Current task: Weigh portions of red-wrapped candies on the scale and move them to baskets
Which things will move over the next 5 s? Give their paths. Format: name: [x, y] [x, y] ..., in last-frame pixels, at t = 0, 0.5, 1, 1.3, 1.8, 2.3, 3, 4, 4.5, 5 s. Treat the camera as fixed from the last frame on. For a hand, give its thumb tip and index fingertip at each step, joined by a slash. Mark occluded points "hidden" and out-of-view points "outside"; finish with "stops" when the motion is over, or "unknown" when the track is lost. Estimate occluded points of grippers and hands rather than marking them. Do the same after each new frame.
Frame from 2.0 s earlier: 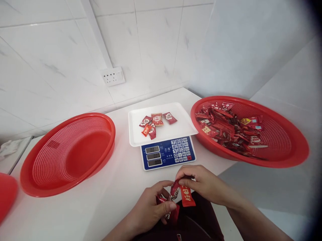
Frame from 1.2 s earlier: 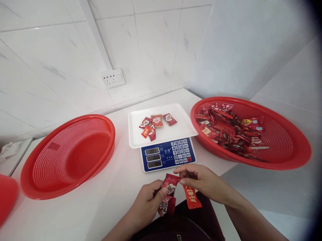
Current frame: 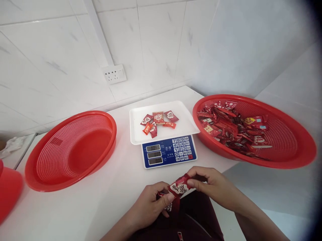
dark red candy with white lettering: [170, 205] [168, 193] [168, 189] [166, 188] [165, 190] [166, 193] [173, 194] [222, 130] [216, 129] [219, 130]
narrow orange-red candy: [170, 125] [170, 125] [170, 125] [170, 125] [171, 125] [212, 124] hidden hidden hidden hidden
dark red candy with white label: [180, 187] [185, 180] [171, 135] [169, 128] [165, 132] stops
small orange candy: [148, 129] [148, 129] [148, 129] [148, 129] [148, 129] [148, 129] [148, 129] [148, 129] [146, 122] [122, 133]
left hand: [175, 194]/[179, 197] [173, 198]/[175, 189] [170, 195]/[172, 184] [168, 194]/[169, 183] [168, 195]/[170, 185] [168, 199]/[170, 187] [177, 201]/[173, 192] [154, 140]/[154, 129] [150, 126]/[151, 121] [112, 118]/[113, 116]
right hand: [186, 180]/[185, 185] [191, 172]/[190, 177] [180, 134]/[177, 133] [178, 129]/[174, 128] [173, 127]/[171, 124] [219, 127]/[217, 122] [181, 194]/[184, 201] [227, 135]/[224, 135] stops

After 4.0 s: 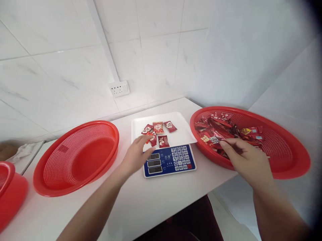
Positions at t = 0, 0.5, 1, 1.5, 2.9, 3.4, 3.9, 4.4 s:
small orange candy: [148, 139] [146, 132] [124, 141] [96, 154] [96, 154] [96, 154] [96, 154] hidden
dark red candy with white label: [153, 139] [153, 139] [153, 139] [158, 138] hidden [78, 182] stops
orange-red square candy: [158, 127] [158, 127] [158, 127] [160, 127] [106, 151] stops
dark red candy with white label: [170, 126] [170, 126] [170, 126] [170, 126] [170, 126] [173, 132] [169, 126] hidden
left hand: [153, 148]/[153, 138] [150, 135]/[151, 131] [116, 128]/[117, 126] [164, 135]/[164, 125] [158, 141]/[157, 127] [180, 138]/[173, 132] [171, 131]/[168, 126] [105, 134]/[102, 132]

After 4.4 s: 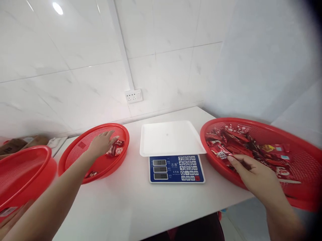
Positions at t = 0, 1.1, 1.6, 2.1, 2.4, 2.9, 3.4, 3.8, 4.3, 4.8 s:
large red and yellow packet: hidden hidden hidden hidden [265, 130] [173, 148] [157, 136] stops
red and black candy: hidden hidden hidden hidden hidden [198, 171] [189, 171] [179, 192] [171, 175] [180, 144]
dark red candy with white label: hidden hidden hidden hidden hidden [189, 155] [192, 161] [187, 195] [188, 176] [177, 154]
left hand: [119, 135]/[116, 133] [169, 183]/[172, 173] [167, 181]/[170, 174] [167, 182]/[170, 175] [170, 181]/[173, 173] [170, 148]/[167, 139] [179, 173]/[177, 156] [180, 195]/[181, 184] [164, 177]/[164, 167] [155, 180]/[157, 175]
right hand: [229, 158]/[228, 158] [241, 163]/[240, 143] [253, 173]/[251, 146] [262, 157]/[259, 141] [257, 145]/[255, 132] [183, 166]/[175, 144] [184, 160]/[181, 149] [176, 192]/[173, 175] [174, 172]/[173, 163] [178, 132]/[174, 129]

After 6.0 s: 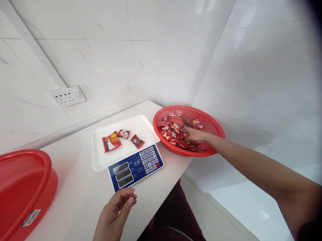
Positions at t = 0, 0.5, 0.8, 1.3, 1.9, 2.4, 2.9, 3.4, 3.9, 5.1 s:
red candy with round white logo: hidden [188, 125] [155, 127] [137, 134] [133, 136] [122, 136] stops
pale red candy: hidden hidden [153, 120] [130, 130] stops
left hand: [133, 196]/[134, 193] [133, 197]/[133, 193] [133, 201]/[136, 196] [126, 206]/[129, 202] [128, 208]/[131, 203] [128, 215]/[133, 207] [139, 219]/[143, 206] [139, 219]/[143, 207] [139, 219]/[143, 206] [129, 191]/[133, 192]
right hand: [182, 142]/[180, 133] [186, 131]/[187, 128] [156, 134]/[154, 130] [138, 140]/[130, 133] [133, 142]/[126, 132] [154, 134]/[149, 128] [188, 143]/[189, 143] [188, 143]/[187, 140] [191, 139]/[193, 139] [189, 141]/[193, 139]

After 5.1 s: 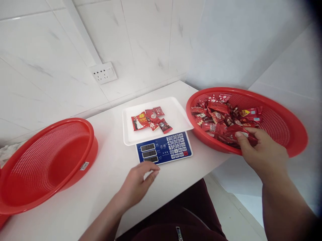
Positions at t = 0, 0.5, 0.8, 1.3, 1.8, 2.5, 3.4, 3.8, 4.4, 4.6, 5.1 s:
red and black candy: [165, 126] [165, 126] [165, 126] [165, 126] [165, 126] [165, 126] [165, 126] [165, 126] [176, 127] [168, 120] [166, 125]
red candy with round white logo: [152, 116] [156, 119] [153, 118] [145, 110] [145, 112] [142, 109] [140, 112] [144, 112] hidden hidden hidden
small red and white candy: [153, 125] [153, 125] [158, 129] stops
left hand: [157, 170]/[160, 171] [149, 120]/[158, 116] [152, 122]/[157, 122] [145, 110]/[146, 113] [146, 114]/[147, 115] [144, 111]/[144, 113] [143, 113]/[141, 116] [149, 114]/[146, 115] [177, 128]/[177, 130] [171, 124]/[169, 122] [160, 111]/[160, 109]

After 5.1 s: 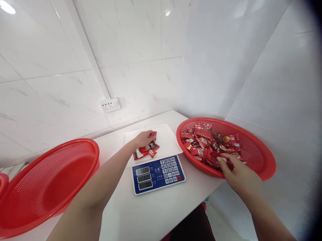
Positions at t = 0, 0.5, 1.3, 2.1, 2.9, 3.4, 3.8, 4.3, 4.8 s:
red candy with round white logo: hidden [143, 134] [134, 140] [127, 139] [148, 145] [154, 150] [184, 196] [185, 207] [186, 201]
left hand: [155, 137]/[155, 135] [148, 135]/[146, 138] [138, 144]/[136, 141] [135, 142]/[133, 141] [154, 151]/[152, 144] [159, 151]/[159, 153] [196, 205]/[192, 201] [197, 215]/[189, 217] [188, 203]/[180, 211]
right hand: [219, 158]/[221, 157] [218, 158]/[220, 158] [218, 157]/[220, 157] [219, 157]/[221, 157] [218, 158]/[220, 157] [219, 157]/[220, 155] [219, 160]/[217, 152] [187, 199]/[198, 213] [187, 195]/[205, 207]

